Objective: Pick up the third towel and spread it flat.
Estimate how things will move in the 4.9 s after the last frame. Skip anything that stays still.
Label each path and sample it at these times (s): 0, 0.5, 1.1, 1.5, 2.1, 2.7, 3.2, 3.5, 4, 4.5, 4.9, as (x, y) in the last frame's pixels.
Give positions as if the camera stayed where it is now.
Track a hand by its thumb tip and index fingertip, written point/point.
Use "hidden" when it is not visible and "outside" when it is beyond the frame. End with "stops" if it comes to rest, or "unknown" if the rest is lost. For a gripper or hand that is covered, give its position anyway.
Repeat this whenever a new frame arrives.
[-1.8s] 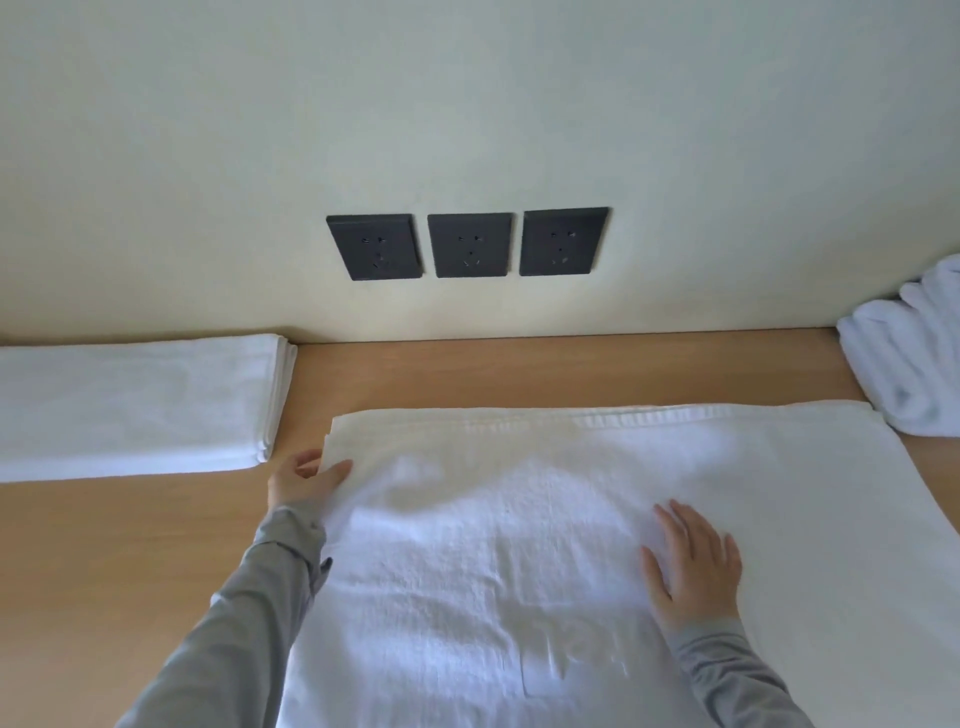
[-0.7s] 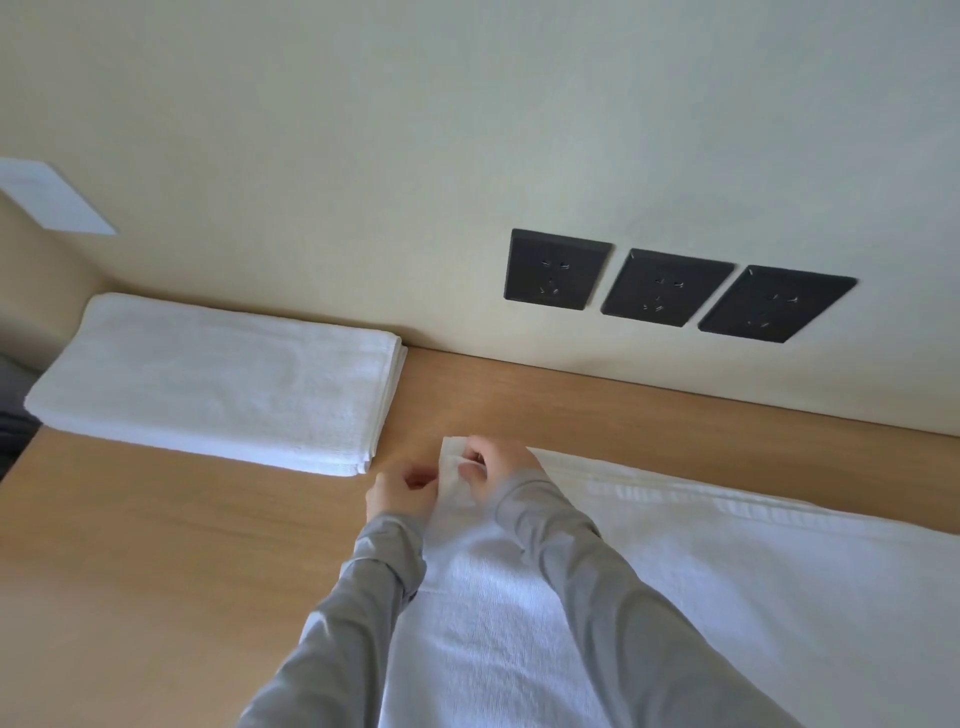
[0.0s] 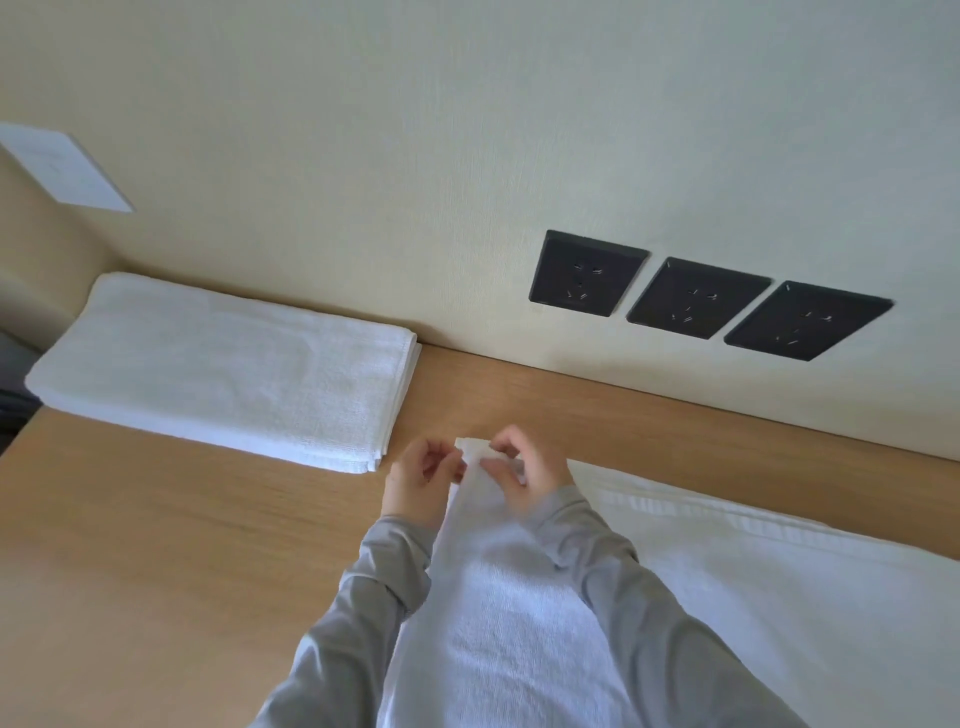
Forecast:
white hotel towel: (713, 638) (685, 643) (687, 664) (683, 661) (678, 700) (676, 725) outside outside hidden hidden hidden
left hand: (451, 456)/(456, 460) (444, 531)/(442, 523) (451, 534)/(441, 537) (444, 539)/(437, 530) (433, 683)/(426, 674) outside outside (313, 603)/(307, 637) unknown
right hand: (482, 454)/(487, 451) (470, 444)/(475, 440) (453, 460)/(466, 445) (466, 444)/(466, 445) (492, 441)/(496, 436) (476, 438)/(481, 432) (542, 406)/(553, 404) (901, 347)/(881, 337) unknown

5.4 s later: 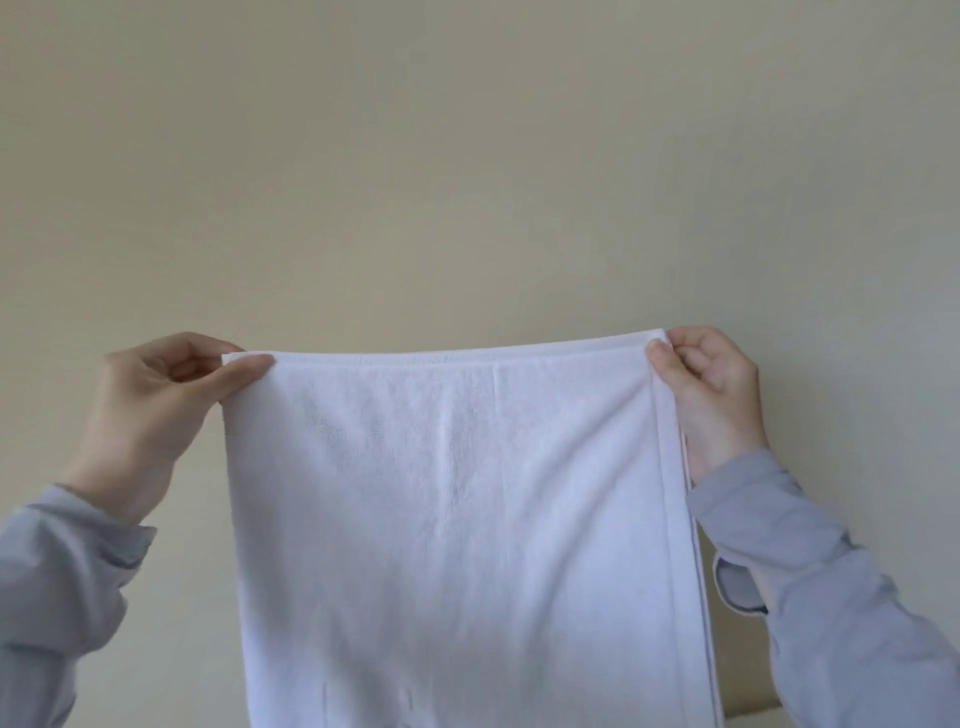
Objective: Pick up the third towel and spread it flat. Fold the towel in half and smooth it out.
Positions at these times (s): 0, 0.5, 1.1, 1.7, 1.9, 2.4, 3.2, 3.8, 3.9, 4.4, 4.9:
white hotel towel: (473, 630) (625, 612) outside outside outside outside stops
left hand: (265, 354)/(251, 361) (500, 413)/(468, 418) outside outside outside outside outside outside outside outside outside
right hand: (653, 343)/(662, 344) (790, 343)/(791, 338) (549, 589)/(550, 586) outside outside outside outside outside outside outside outside

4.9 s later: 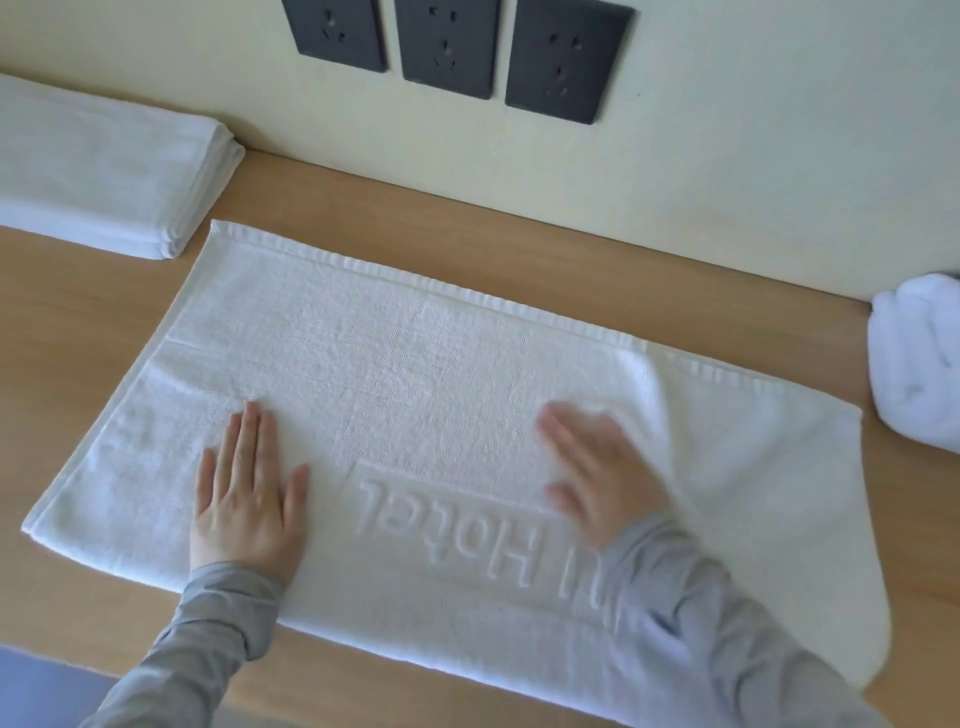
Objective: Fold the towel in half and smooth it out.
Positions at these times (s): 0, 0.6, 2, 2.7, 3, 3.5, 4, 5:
white hotel towel: (473, 458) (473, 458) (494, 469) (495, 469) (483, 461) (472, 459) stops
left hand: (303, 465)/(265, 413) (484, 497)/(458, 441) (667, 569)/(629, 500) (659, 566)/(627, 501) (659, 568)/(629, 499) (660, 570)/(628, 499) (653, 571)/(626, 503) (663, 565)/(621, 506)
right hand: (554, 474)/(546, 421) (501, 572)/(502, 510) (859, 659)/(822, 584) outside (854, 726)/(882, 713) (789, 585)/(802, 526) (763, 477)/(769, 424) (828, 560)/(842, 503)

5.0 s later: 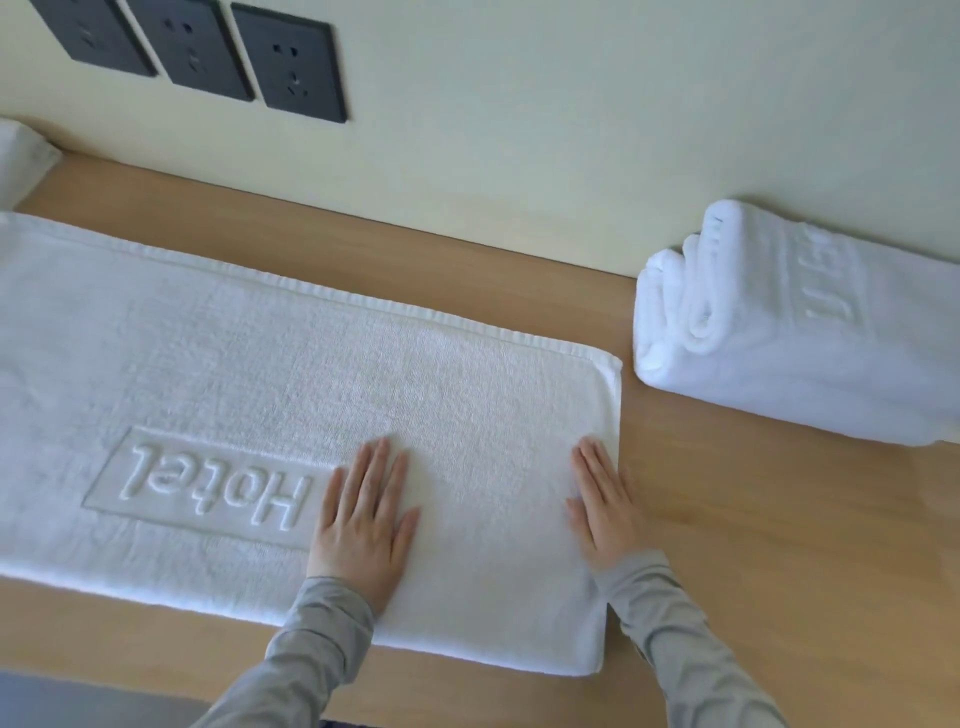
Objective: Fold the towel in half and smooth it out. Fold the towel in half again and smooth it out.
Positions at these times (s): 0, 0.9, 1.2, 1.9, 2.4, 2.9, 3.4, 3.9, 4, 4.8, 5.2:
white hotel towel: (255, 428) (311, 441) (323, 444) (167, 425) outside (109, 381) (69, 386) (69, 399) (69, 400) (90, 396) (90, 396)
left hand: (411, 502)/(394, 459) (520, 605)/(539, 641) (532, 616)/(485, 648) (44, 650)/outside outside outside outside outside outside outside outside
right hand: (569, 492)/(579, 442) (566, 370)/(576, 325) (576, 336)/(571, 314) (305, 191)/(298, 182) outside (43, 231)/(49, 219) (13, 275)/outside outside/(2, 242) outside/(7, 236) (46, 248)/(30, 202) (60, 336)/(90, 295)

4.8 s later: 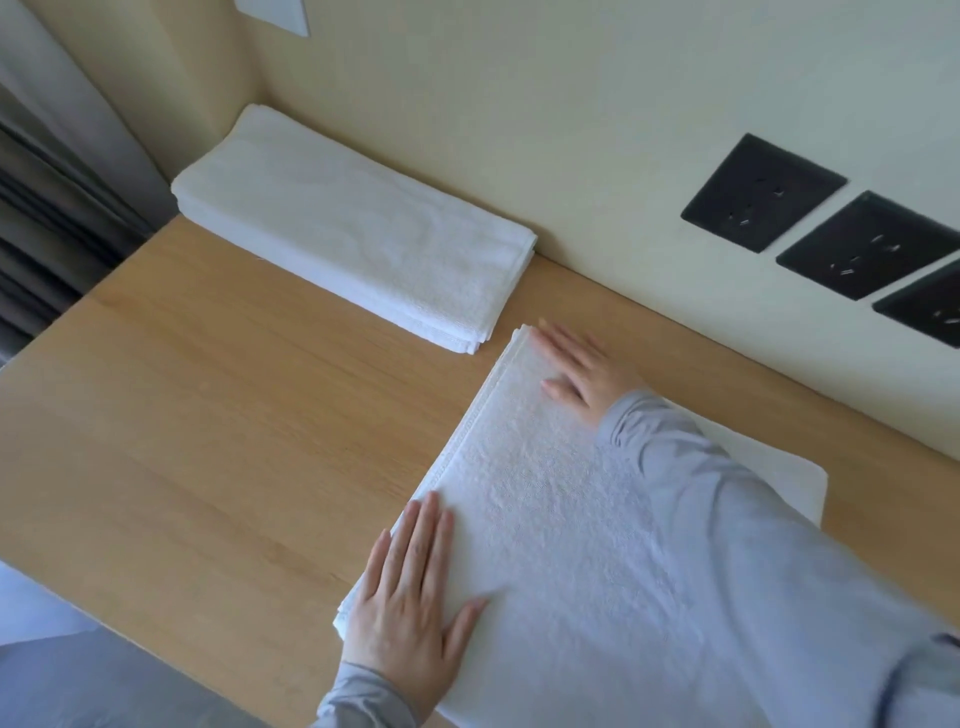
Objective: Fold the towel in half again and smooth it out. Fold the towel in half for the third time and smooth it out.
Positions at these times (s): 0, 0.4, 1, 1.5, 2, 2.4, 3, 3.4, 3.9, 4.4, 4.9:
white hotel towel: (585, 548) (585, 548) (585, 548) (585, 548) (623, 593) (753, 648) (761, 652) (760, 657) (871, 616) (780, 533) (751, 513)
left hand: (480, 588)/(441, 510) (477, 590)/(439, 514) outside/(575, 644) (513, 679)/(434, 676) (504, 640)/(496, 697) (637, 497)/(596, 481) (717, 688)/(683, 583) outside/(601, 681) (742, 505)/(701, 493) (680, 330)/(683, 414) (672, 382)/(654, 370)
right hand: (549, 374)/(543, 323) (606, 502)/(597, 442) (668, 621)/(638, 551) (675, 410)/(676, 388) (684, 429)/(700, 388) (892, 674)/(911, 690) outside/(798, 712) outside outside (914, 517)/(924, 515) (895, 498)/(911, 497)

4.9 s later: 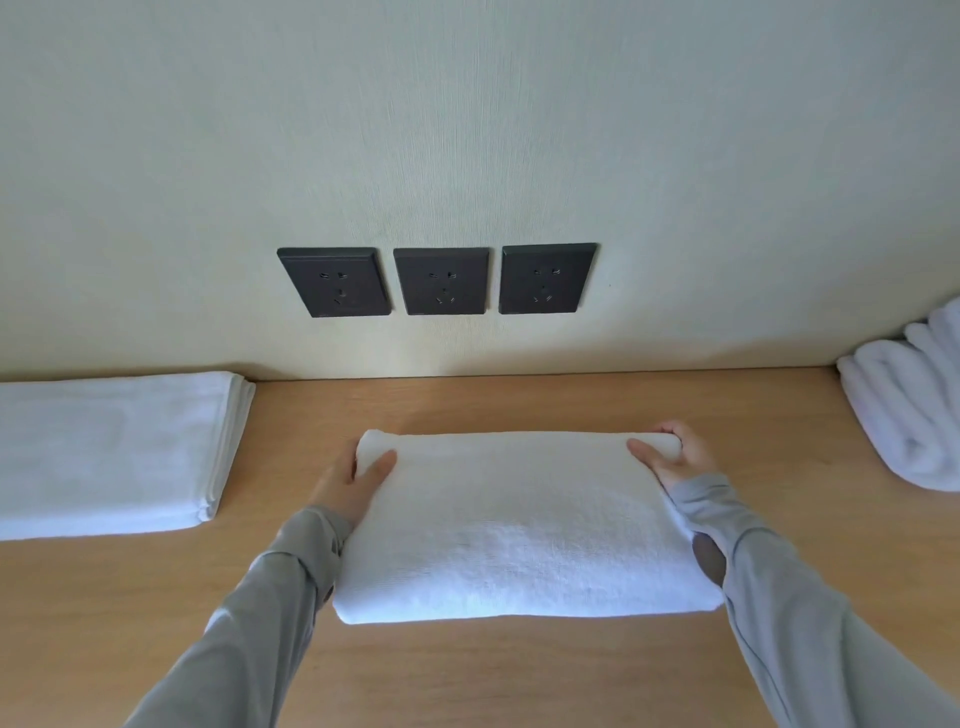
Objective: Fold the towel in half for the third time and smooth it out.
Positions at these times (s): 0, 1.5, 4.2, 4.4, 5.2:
white hotel towel: (525, 522) (517, 532) (19, 434) (4, 435) (41, 441)
left hand: (393, 450)/(385, 442) (388, 521)/(363, 452) outside outside outside
right hand: (625, 442)/(645, 430) (631, 514)/(666, 456) (71, 440)/(155, 472) (68, 425)/(186, 438) (132, 409)/(192, 405)

